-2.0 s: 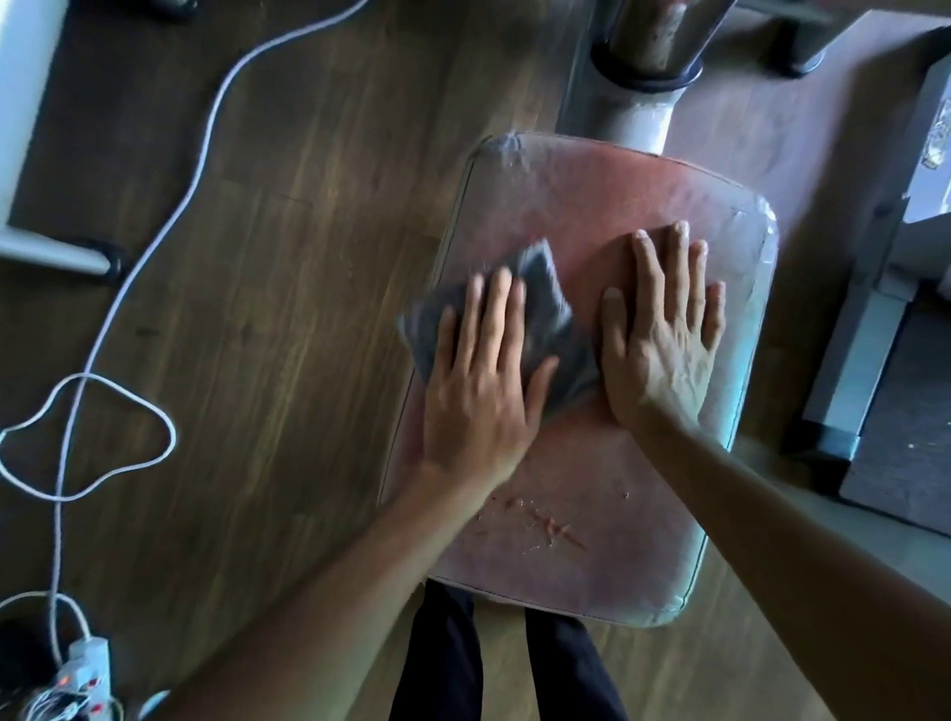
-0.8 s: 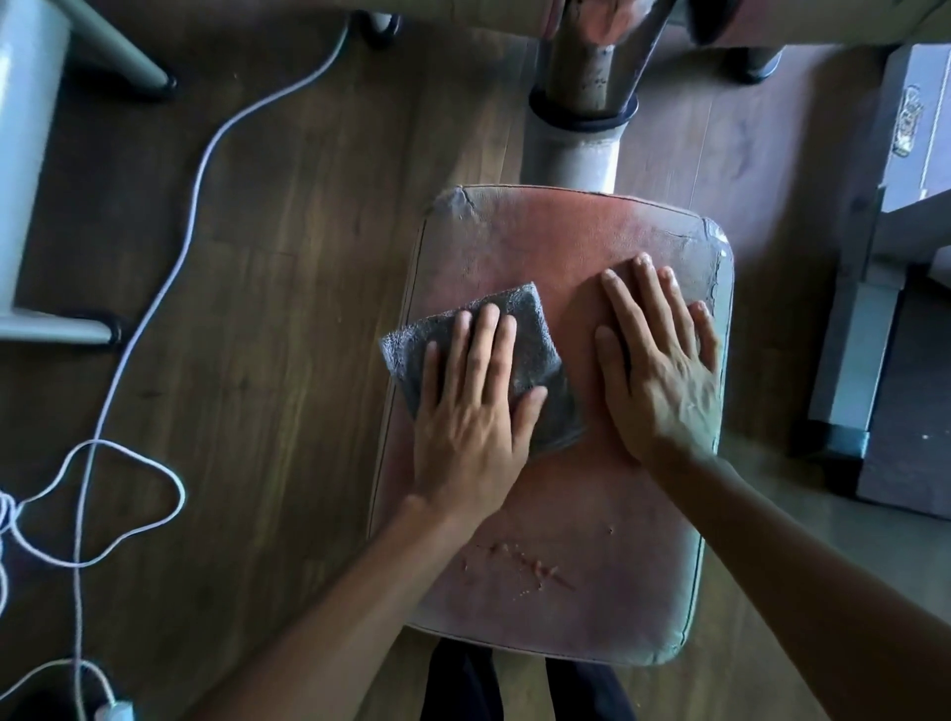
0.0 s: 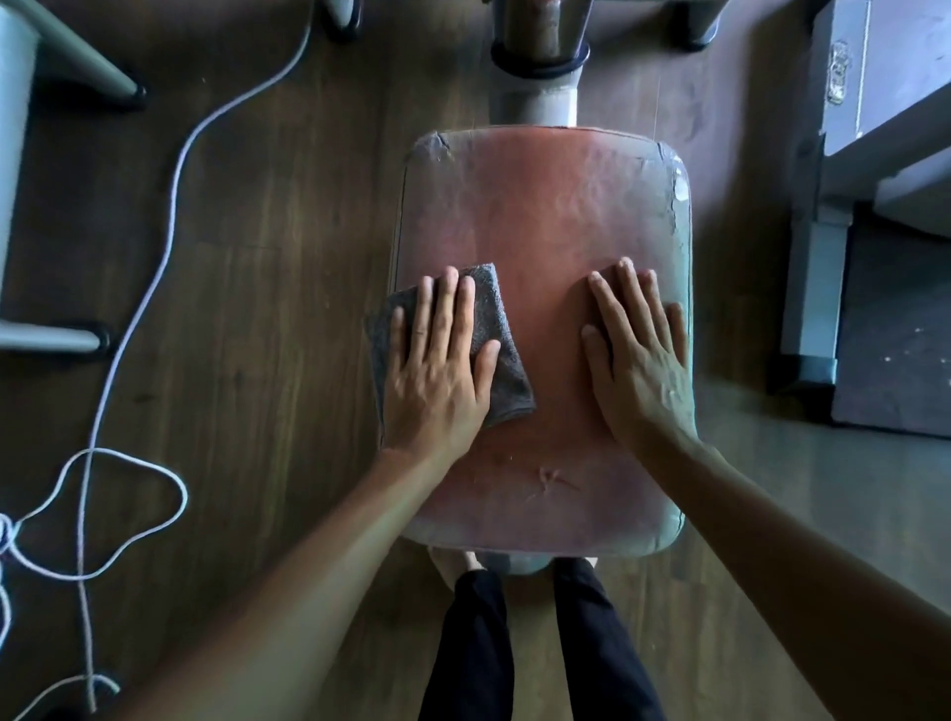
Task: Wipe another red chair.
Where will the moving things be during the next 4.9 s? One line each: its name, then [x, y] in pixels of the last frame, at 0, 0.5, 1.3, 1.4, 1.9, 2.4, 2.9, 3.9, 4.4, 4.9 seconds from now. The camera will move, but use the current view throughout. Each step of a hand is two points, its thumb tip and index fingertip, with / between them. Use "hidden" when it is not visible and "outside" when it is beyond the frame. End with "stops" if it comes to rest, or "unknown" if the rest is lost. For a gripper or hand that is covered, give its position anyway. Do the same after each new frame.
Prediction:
grey cleaning cloth: [450, 349] [440, 388] [443, 463] [452, 492] [499, 524] [547, 536] [534, 520] [503, 458] [454, 303] [460, 231]
left hand: [485, 339]/[456, 285] [464, 377]/[446, 320] [488, 452]/[465, 394] [494, 479]/[463, 426] [546, 516]/[517, 463] [595, 537]/[581, 482] [572, 523]/[574, 468] [544, 464]/[550, 400] [492, 300]/[489, 236] [496, 235]/[497, 168]
right hand: [597, 326]/[602, 274] [598, 366]/[606, 313] [625, 451]/[637, 400] [625, 453]/[636, 400] [624, 452]/[634, 400] [627, 451]/[633, 399] [632, 451]/[634, 399] [637, 448]/[629, 404] [564, 324]/[567, 270] [558, 314]/[560, 272]

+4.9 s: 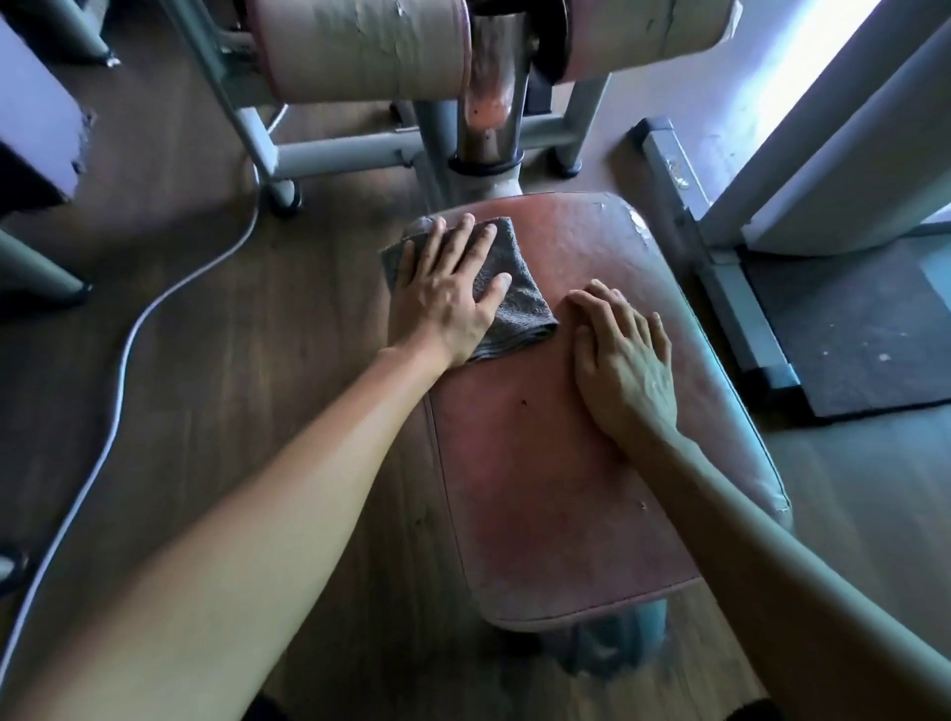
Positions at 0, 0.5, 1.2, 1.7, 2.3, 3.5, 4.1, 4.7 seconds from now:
grey cleaning cloth: [468, 288] [461, 365] [482, 625] [491, 569] [478, 522] [451, 374] [450, 337] [488, 423]
left hand: [505, 277]/[487, 230] [459, 352]/[426, 302] [481, 598]/[424, 543] [467, 546]/[435, 485] [456, 516]/[425, 449] [437, 360]/[417, 320] [439, 327]/[439, 313] [474, 417]/[441, 362]
right hand: [586, 329]/[572, 294] [546, 344]/[537, 313] [511, 397]/[513, 344] [509, 395]/[508, 343] [507, 396]/[507, 343] [508, 393]/[507, 345] [536, 420]/[529, 374] [553, 413]/[541, 386]

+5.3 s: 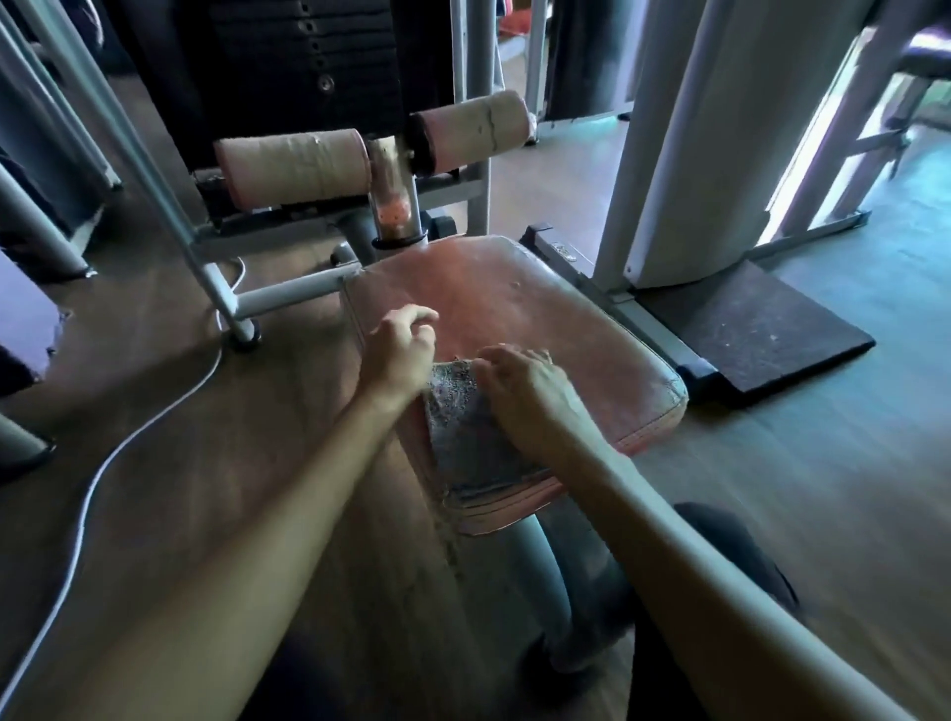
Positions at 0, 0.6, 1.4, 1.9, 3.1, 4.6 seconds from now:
grey cleaning cloth: [480, 424] [517, 467] [492, 506] [510, 488] [512, 496] [558, 345]
left hand: [427, 333]/[443, 326] [481, 345]/[490, 337] [515, 361]/[521, 345] [518, 360]/[519, 346] [519, 366]/[521, 341] [484, 355]/[464, 327]
right hand: [477, 360]/[471, 351] [498, 434]/[539, 396] [490, 502]/[566, 496] [516, 474]/[587, 474] [519, 486]/[591, 471] [509, 329]/[525, 296]

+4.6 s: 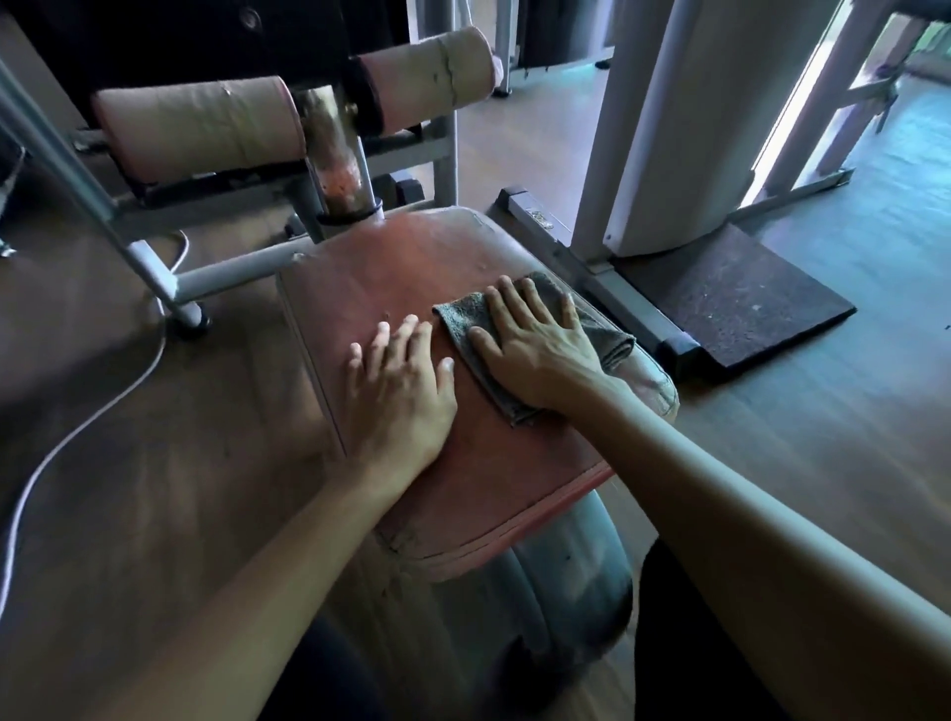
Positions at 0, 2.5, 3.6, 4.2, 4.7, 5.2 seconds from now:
grey cleaning cloth: [532, 342] [600, 334] [537, 279] [647, 363] [501, 279] [484, 311]
left hand: [445, 359]/[422, 324] [514, 305]/[485, 285] [517, 307]/[492, 281] [519, 309]/[490, 286] [400, 346]/[375, 330] [429, 392]/[391, 367]
right hand: [473, 327]/[492, 284] [600, 301]/[573, 282] [545, 263]/[519, 257] [650, 346]/[627, 310] [463, 289]/[447, 252] [447, 347]/[433, 303]

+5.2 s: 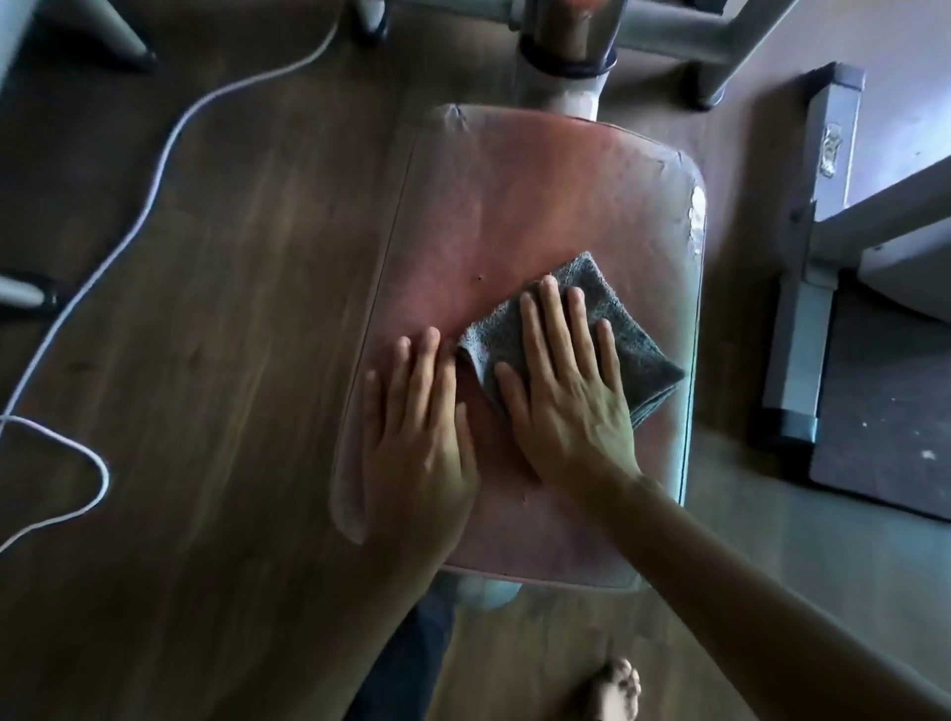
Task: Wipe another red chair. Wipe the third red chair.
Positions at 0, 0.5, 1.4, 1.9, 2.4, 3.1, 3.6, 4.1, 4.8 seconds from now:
grey cleaning cloth: [572, 354] [568, 363] [526, 390] hidden hidden hidden hidden hidden hidden
left hand: [451, 403]/[439, 347] [453, 410]/[426, 350] [356, 456]/[351, 394] outside unknown
right hand: [506, 365]/[536, 298] [497, 385]/[520, 295] [515, 374]/[498, 313] unknown

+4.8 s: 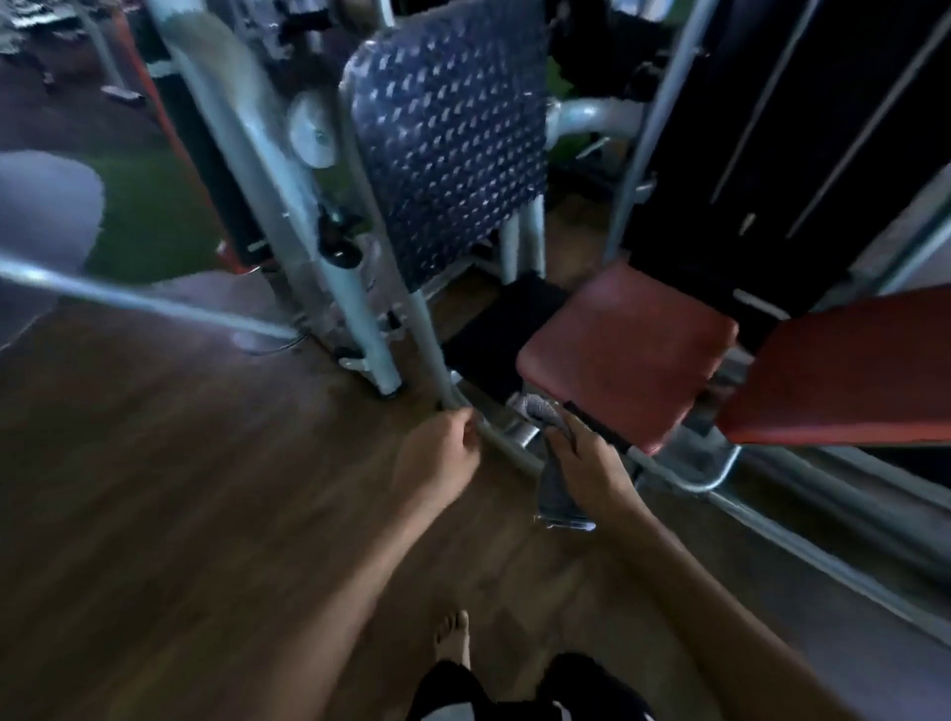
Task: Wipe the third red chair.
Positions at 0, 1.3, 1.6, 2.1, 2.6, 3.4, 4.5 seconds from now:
grey cleaning cloth: [557, 465] [625, 408] [631, 402] [631, 397] [632, 402] [615, 387] [614, 357]
left hand: [475, 431]/[479, 419] [587, 347]/[588, 330] [587, 347]/[588, 329] [587, 347]/[588, 329] [586, 347]/[588, 328] [578, 339]/[584, 326] [571, 335]/[577, 323]
right hand: [551, 427]/[545, 406] [605, 407]/[606, 396] [613, 398]/[622, 386] [612, 396]/[614, 383] [614, 402]/[614, 390] [597, 383]/[604, 372] [601, 347]/[616, 339]

